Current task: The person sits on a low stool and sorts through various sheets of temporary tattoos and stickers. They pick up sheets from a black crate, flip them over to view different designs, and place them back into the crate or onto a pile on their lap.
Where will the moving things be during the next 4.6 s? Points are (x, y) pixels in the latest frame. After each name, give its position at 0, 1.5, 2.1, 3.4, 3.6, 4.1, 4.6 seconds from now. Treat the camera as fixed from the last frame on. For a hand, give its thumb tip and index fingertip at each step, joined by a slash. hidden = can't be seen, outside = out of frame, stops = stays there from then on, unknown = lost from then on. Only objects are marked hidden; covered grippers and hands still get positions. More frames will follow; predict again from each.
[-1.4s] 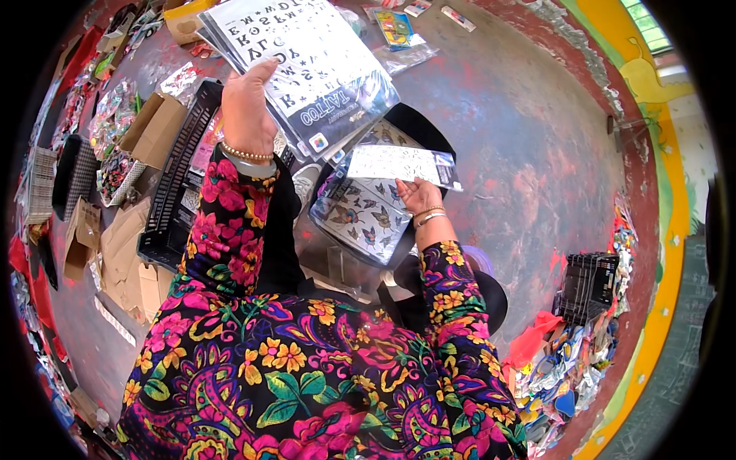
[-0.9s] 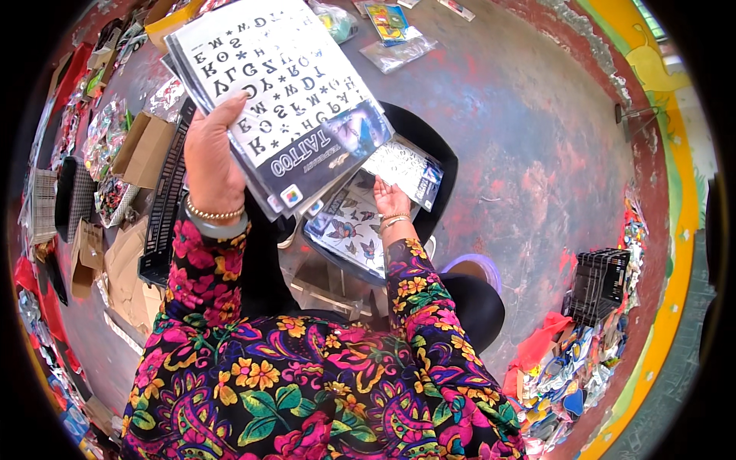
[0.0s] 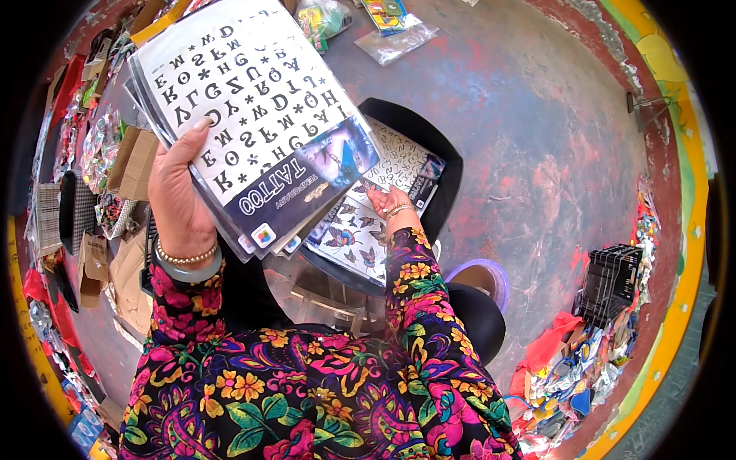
stack of packaged tattoo sheets: (247, 129) (365, 156) (330, 150) (326, 150) (327, 144) (328, 148) (323, 144)
block letter tattoo sheet: (253, 120) (396, 150) (404, 151) (420, 161) (422, 156) (432, 140) (433, 140)
scorpion tattoo sheet: hidden (344, 68) (336, 97) (341, 123) (341, 113) stops
left hand: (205, 126)/(210, 102) (335, 137)/(354, 128) (320, 134)/(329, 118) stops
right hand: (392, 184)/(373, 189) (455, 148)/(448, 138) (466, 166)/(460, 146) (476, 164)/(466, 160) (494, 160)/(484, 154) (486, 163)/(483, 148) (489, 164)/(483, 154)

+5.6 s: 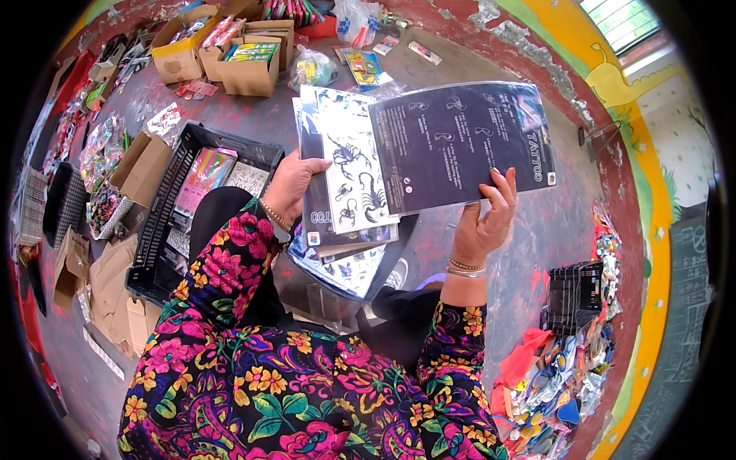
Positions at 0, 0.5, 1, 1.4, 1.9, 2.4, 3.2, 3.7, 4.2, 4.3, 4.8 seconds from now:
stack of packaged tattoo sheets: (338, 177) (339, 177) (339, 179) (262, 115) (281, 125) (296, 136) (304, 144) (304, 145) (326, 144) (332, 152) (362, 182)
block letter tattoo sheet: (460, 143) (467, 141) (466, 146) (451, 185) (367, 205) (364, 217) (356, 237) (362, 230) (360, 270) stops
scorpion tattoo sheet: (354, 164) (355, 165) (355, 167) (274, 92) (290, 102) (305, 112) (313, 119) (313, 121) (347, 128) (352, 141) (386, 174)
cursive letter tattoo sheet with dark back: (316, 198) (316, 198) (316, 199) (249, 132) (271, 152) (279, 158) (277, 160) (277, 163) (302, 158) (303, 171) (338, 192)
left hand: (328, 160)/(332, 150) (328, 161)/(332, 151) (328, 163)/(334, 152) (244, 101)/(246, 92) (253, 104)/(254, 99) (270, 112)/(270, 108) (276, 115)/(281, 108) (277, 118)/(281, 112) (313, 125)/(317, 114) (316, 143)/(320, 130) (359, 172)/(363, 160)
right hand: (479, 193)/(483, 188) (474, 192)/(487, 185) (475, 190)/(486, 172) (485, 192)/(488, 188) (397, 211)/(398, 202) (359, 236)/(357, 231) (348, 255)/(333, 255) (349, 247)/(359, 237) (396, 188)/(390, 186) (408, 159)/(398, 158) (425, 179)/(425, 167)

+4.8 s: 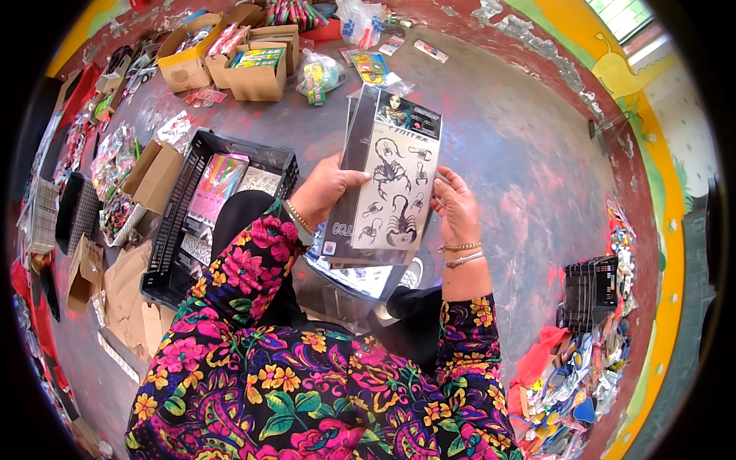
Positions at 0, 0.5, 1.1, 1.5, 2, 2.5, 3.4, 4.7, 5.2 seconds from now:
stack of packaged tattoo sheets: (374, 184) (371, 186) (365, 173) (366, 175) (360, 177) (361, 174) (380, 196) stops
scorpion tattoo sheet: (398, 175) (409, 171) (416, 177) (447, 172) (424, 203) (395, 241) (391, 173) (398, 152) (396, 159)
colorful skull tattoo sheet: hidden hidden hidden hidden (436, 180) (412, 173) (428, 153) (543, 171) (547, 165)
cursive letter tattoo sheet with dark back: (350, 195) (350, 193) (361, 149) (366, 170) (358, 174) (352, 148) (376, 207) (383, 217) (379, 221)
left hand: (369, 175)/(373, 162) (369, 175)/(374, 159) (363, 166)/(372, 157) (352, 163)/(360, 155) (348, 161)/(354, 152) (352, 158)/(360, 149) (366, 161)/(372, 153) (362, 172)/(365, 157) (363, 177)/(367, 165)
right hand: (438, 179)/(438, 166) (438, 172)/(455, 148) (448, 174)/(441, 170) (482, 175)/(481, 167) (473, 191)/(476, 183) (439, 190)/(438, 172) (447, 186)/(449, 165) (554, 203)/(553, 194) (557, 202)/(557, 194)

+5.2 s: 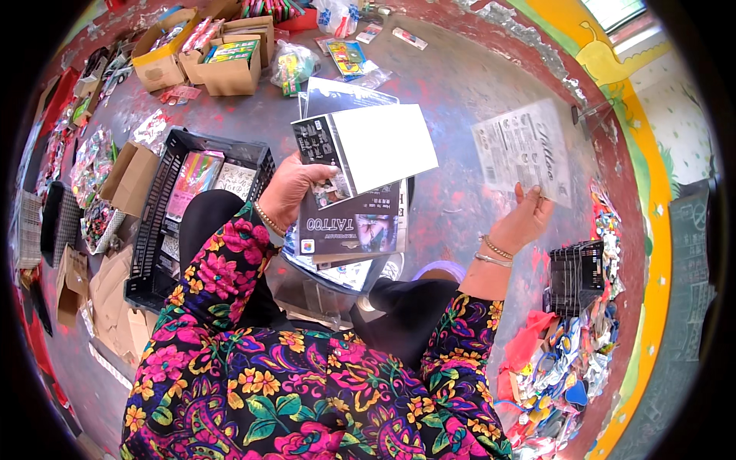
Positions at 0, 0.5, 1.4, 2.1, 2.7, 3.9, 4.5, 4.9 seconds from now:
stack of packaged tattoo sheets: (351, 190) (343, 193) (337, 203) (355, 182) (312, 131) (306, 131) (307, 136) (307, 142)
scorpion tattoo sheet: (366, 149) (342, 176) (355, 194) (425, 152) (463, 156) (345, 228) (340, 249) (343, 252)
colorful skull tattoo sheet: (523, 152) (383, 143) (377, 150) (455, 123) hidden hidden hidden hidden
cursive letter tattoo sheet with dark back: (351, 213) (343, 220) (334, 226) (354, 180) (310, 127) (303, 126) (304, 133) (302, 137)
left hand: (333, 168)/(337, 156) (335, 164)/(343, 155) (324, 149)/(344, 156) (322, 146)/(336, 157) (256, 104)/(276, 102) (247, 95)/(269, 89) (248, 104)/(267, 102) (237, 104)/(256, 102)
right hand: (534, 189)/(534, 181) (401, 175)/(392, 155) (380, 207)/(378, 174) (474, 170)/(475, 157) (487, 177)/(492, 167) (361, 251)/(358, 246) (358, 241)/(360, 233) (354, 235)/(355, 227)

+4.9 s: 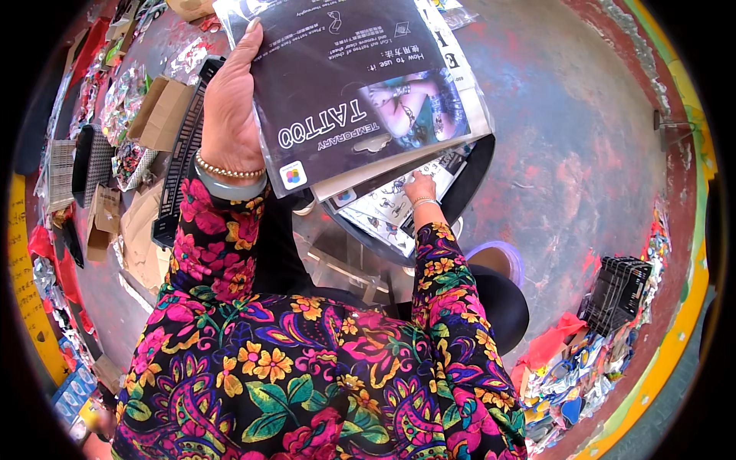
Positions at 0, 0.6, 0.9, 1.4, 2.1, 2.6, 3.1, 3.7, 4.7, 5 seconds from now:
stack of packaged tattoo sheets: (357, 78) (355, 84) (354, 85) (357, 82) (358, 86) (358, 92) (393, 81) (434, 136) (425, 141) (426, 137)
scorpion tattoo sheet: (393, 200) (392, 206) (390, 208) (388, 208) (385, 213) (379, 214) (335, 247) stops
cursive letter tattoo sheet with dark back: (351, 71) (349, 77) (347, 78) (350, 78) (351, 82) (353, 88) (396, 76) (439, 132) (438, 138) (441, 133)
left hand: (260, 30)/(287, 26) (253, 32)/(289, 27) (260, 32)/(291, 26) (267, 29)/(310, 30) (271, 31)/(309, 33) (272, 34)/(305, 31) (340, 50)/(366, 52) (384, 69)/(428, 78) (371, 52)/(410, 51) (401, 81)/(430, 85)
right hand: (409, 184)/(412, 175) (402, 188)/(403, 185) (398, 191)/(401, 187) (398, 182)/(397, 179) (398, 182)/(395, 176) (397, 185)/(393, 182) (514, 86)/(485, 81) (505, 135)/(500, 125) stops

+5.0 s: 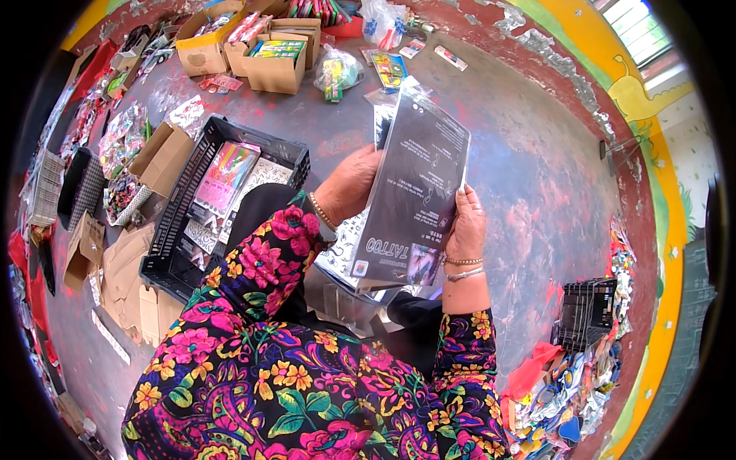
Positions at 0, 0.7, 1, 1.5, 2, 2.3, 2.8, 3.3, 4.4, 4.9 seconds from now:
stack of packaged tattoo sheets: (403, 193) (403, 193) (396, 180) (394, 182) (389, 171) (378, 160) (373, 174) (377, 177) (360, 154) (357, 149)
cursive letter tattoo sheet with dark back: (414, 190) (413, 189) (412, 180) (417, 177) (443, 170) (499, 178) (440, 171) (431, 179) (392, 140) (400, 134)
left hand: (390, 150)/(408, 153) (393, 158)/(421, 167) (403, 173)/(420, 173) (406, 173)/(419, 176) (387, 177)/(401, 166) (368, 159)/(382, 151) (371, 160)/(389, 160) (379, 170)/(393, 165) (356, 142)/(368, 131) (358, 144)/(370, 135)
right hand: (461, 189)/(457, 180) (424, 192)/(445, 171) (393, 205)/(415, 176) (421, 191)/(407, 177) (462, 187)/(449, 182) (524, 201)/(514, 194) (494, 198)/(483, 185) (476, 197)/(464, 188) (445, 195)/(434, 185) (444, 195)/(443, 180)

